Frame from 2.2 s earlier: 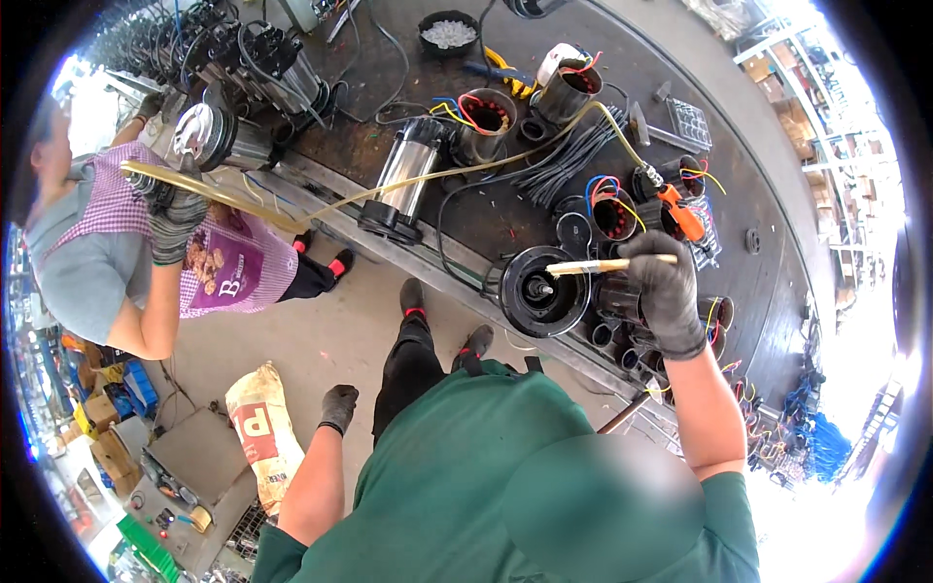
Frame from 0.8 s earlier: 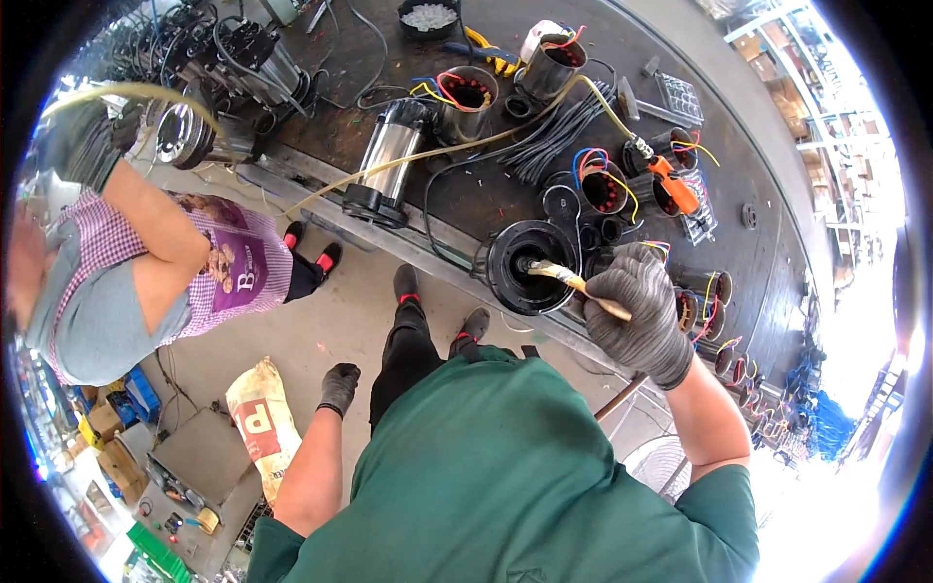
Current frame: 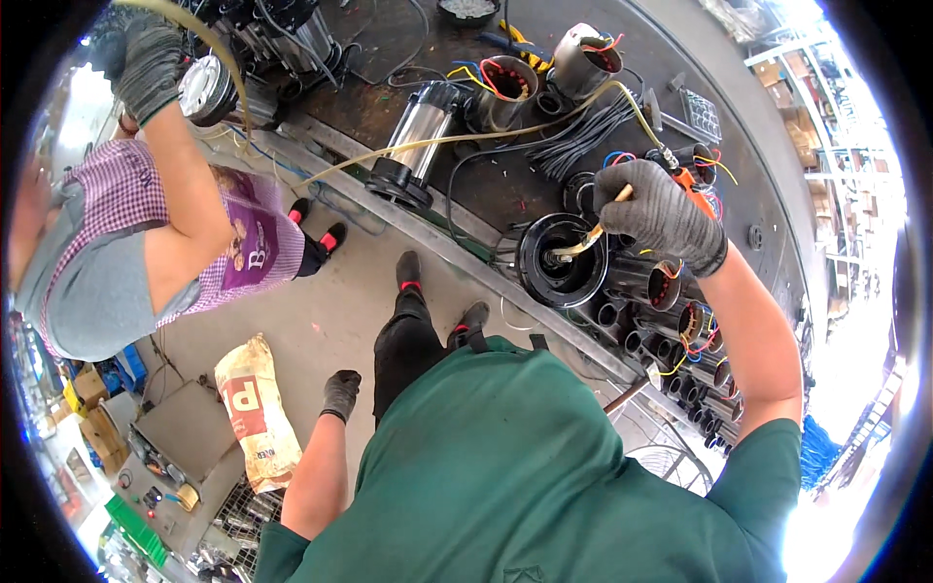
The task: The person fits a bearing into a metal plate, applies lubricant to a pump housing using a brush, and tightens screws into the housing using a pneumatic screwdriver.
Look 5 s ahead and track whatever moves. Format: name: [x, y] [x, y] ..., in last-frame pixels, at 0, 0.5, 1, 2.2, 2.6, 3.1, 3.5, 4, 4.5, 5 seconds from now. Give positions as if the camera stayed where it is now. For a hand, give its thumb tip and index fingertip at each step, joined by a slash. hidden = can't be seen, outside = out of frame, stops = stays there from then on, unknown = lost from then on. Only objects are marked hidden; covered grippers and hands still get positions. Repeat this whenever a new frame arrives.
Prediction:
wooden-handled brush: [598, 230] [618, 291] [610, 287] [633, 262] [607, 230] [668, 111] hidden hidden hidden hidden
left hand: [357, 375]/[357, 373] [351, 360]/[350, 356] [348, 358]/[347, 354] [348, 351]/[346, 348] [346, 352]/[345, 350] [346, 344]/[343, 342] [328, 351]/[329, 352] [322, 364]/[322, 364] [390, 304]/[385, 294] [553, 300]/[571, 280]
right hand: [606, 221]/[605, 212] [629, 306]/[635, 290] [619, 305]/[625, 293] [649, 282]/[655, 260] [625, 231]/[622, 222] [693, 110]/[687, 107] [617, 22]/[620, 25] [634, 40]/[637, 40] [615, 362]/[619, 333] [567, 402]/[565, 396]

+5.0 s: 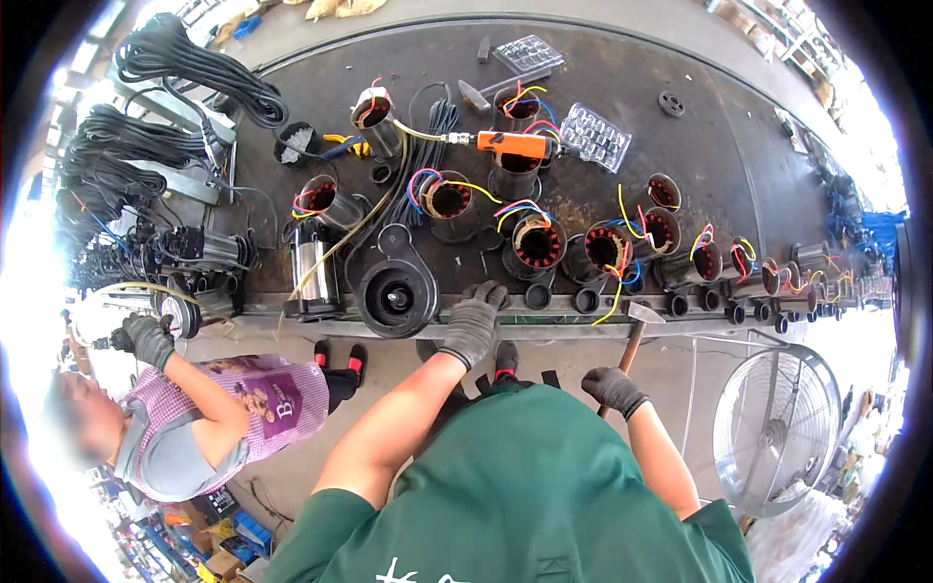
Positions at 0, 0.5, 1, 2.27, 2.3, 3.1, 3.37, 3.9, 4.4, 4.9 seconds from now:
round metal bearing plate: [475, 302] [466, 312] [455, 323] [389, 304] stops
left hand: [495, 315]/[501, 289] [497, 309]/[501, 287] [464, 348]/[453, 297] [397, 281]/[395, 275] [397, 278]/[394, 270] [388, 256]/[391, 245] [385, 260]/[390, 252] [394, 247]/[387, 246] [409, 242]/[409, 239] [413, 240]/[404, 235]
right hand: [587, 388]/[586, 384] [598, 363]/[596, 357] [471, 366]/[469, 320] [422, 327]/[398, 303] [424, 325]/[401, 302] [523, 369]/[521, 353] [502, 345]/[503, 331] [494, 329]/[496, 317] [515, 318]/[515, 309] [520, 306]/[519, 297]

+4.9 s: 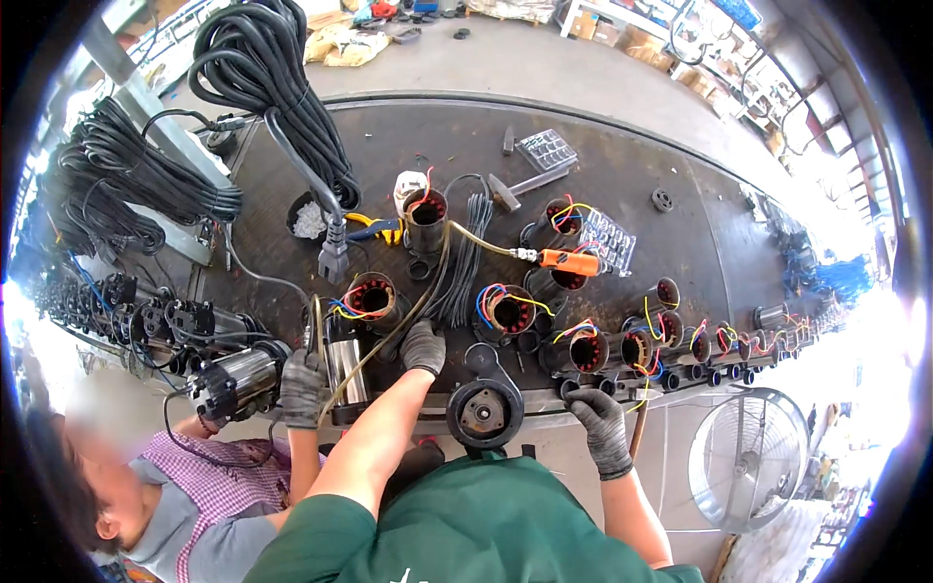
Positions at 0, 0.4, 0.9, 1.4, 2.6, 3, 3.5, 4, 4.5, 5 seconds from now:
orange pneumatic screwdriver: [571, 262] [568, 261] [554, 257] [556, 250] [550, 356] [531, 347] [532, 337] [549, 329] [564, 310] [567, 330]
small metal screw: hidden hidden hidden hidden [471, 441] hidden hidden hidden [505, 416] [505, 424]
left hand: [440, 331]/[428, 325] [424, 349]/[423, 349] [391, 444]/[390, 439] [412, 471]/[406, 458] [464, 448]/[466, 432] [456, 436]/[458, 419] [452, 404]/[463, 401] [465, 405]/[460, 394] [484, 415]/[469, 387] [480, 423]/[468, 394]
right hand: [575, 404]/[572, 396] [570, 276]/[569, 265] [549, 252]/[549, 244] [567, 267]/[563, 247] [519, 384]/[503, 336] [498, 377]/[487, 356] [510, 346]/[498, 307] [540, 330]/[515, 324] [558, 325]/[538, 304] [552, 367]/[527, 324]

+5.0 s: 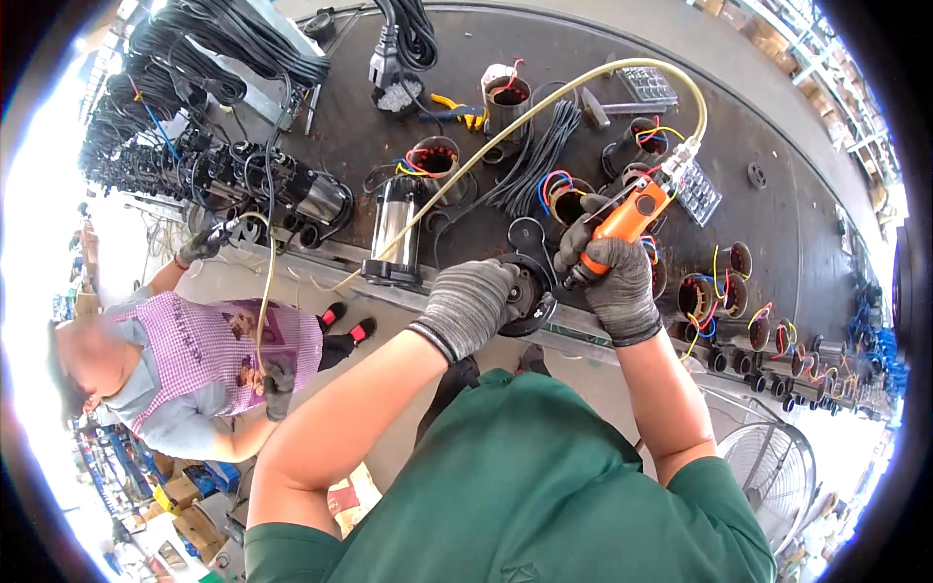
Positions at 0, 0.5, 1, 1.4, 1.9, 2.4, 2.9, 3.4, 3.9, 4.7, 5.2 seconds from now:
orange pneumatic screwdriver: [624, 223] [630, 235] [625, 247] [608, 257] [565, 321] [590, 320] [590, 301] [580, 303] [648, 265] [641, 242] [644, 248]
left hand: [510, 311]/[507, 277] [510, 308]/[506, 280] [512, 306]/[508, 281] [515, 303]/[514, 283] [514, 297]/[536, 275] [525, 298]/[521, 289] [532, 293]/[528, 287] [523, 295]/[521, 285] [480, 301]/[487, 277] [493, 306]/[503, 295] [491, 307]/[502, 293]
right hand: [598, 251]/[583, 203] [595, 261]/[588, 202] [587, 273]/[587, 212] [564, 286]/[567, 223] [520, 338]/[519, 279] [533, 308]/[559, 275] [538, 301]/[563, 267] [529, 303]/[548, 269] [597, 285]/[605, 222] [619, 249]/[610, 199] [624, 258]/[617, 204]

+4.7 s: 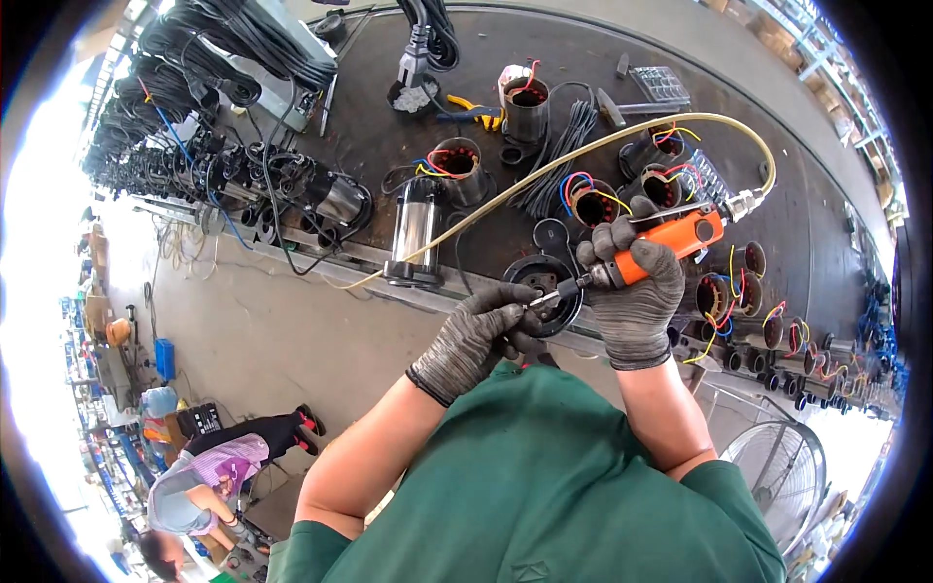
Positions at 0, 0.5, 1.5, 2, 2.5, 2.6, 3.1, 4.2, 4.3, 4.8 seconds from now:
orange pneumatic screwdriver: [665, 243] [668, 249] [658, 225] [617, 234] [616, 254] [613, 258] [623, 248] [616, 231] [616, 231] [622, 236]
small metal screw: [531, 305] [529, 305] [551, 275] hidden hidden hidden hidden hidden hidden hidden
left hand: [519, 307]/[528, 296] [518, 307]/[527, 293] [543, 276]/[548, 244] [535, 276]/[531, 257] [542, 273]/[533, 257] [543, 272]/[534, 256] unknown
right hand: [644, 250]/[634, 200] [649, 259]/[641, 206] [621, 227]/[631, 189] [564, 251]/[582, 203] [562, 264]/[574, 227] [563, 266]/[576, 229] [579, 253]/[590, 219] [593, 244]/[579, 193] [592, 244]/[578, 193] [585, 251]/[580, 196]

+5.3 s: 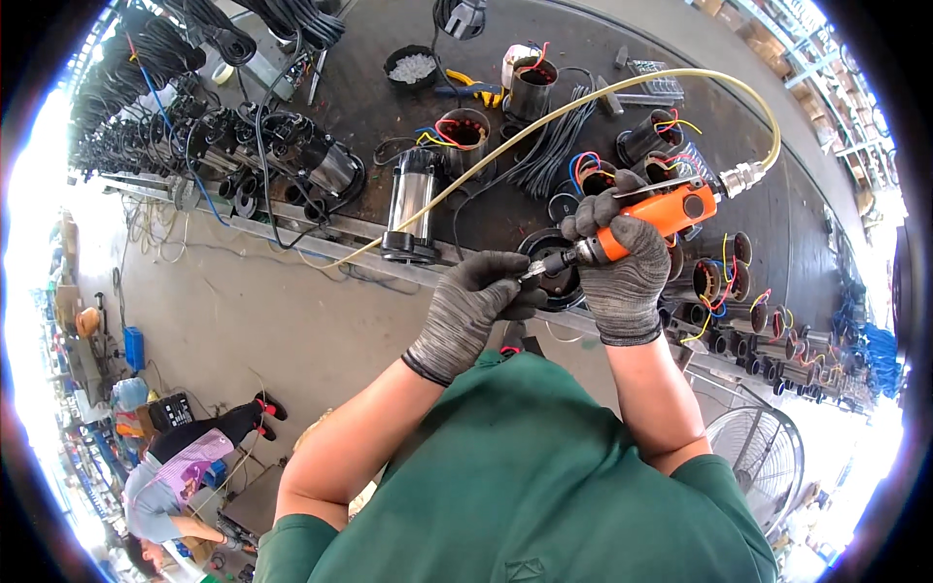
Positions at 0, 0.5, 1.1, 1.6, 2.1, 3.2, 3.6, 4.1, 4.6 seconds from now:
orange pneumatic screwdriver: [657, 216] [654, 222] [596, 253] [608, 225] [613, 262] [613, 240] stops
small metal screw: [520, 278] [534, 257] hidden hidden hidden hidden hidden hidden hidden
left hand: [523, 286]/[525, 264] [529, 269]/[531, 226] [545, 270]/[522, 248] [553, 268]/[537, 251] stops
right hand: [624, 226]/[616, 172] [616, 225]/[622, 181] [536, 269]/[547, 217] [549, 235]/[573, 195] [554, 255]/[574, 223] [573, 230]/[576, 220] [545, 250]/[567, 215] [567, 244]/[579, 209] [553, 247]/[571, 207]

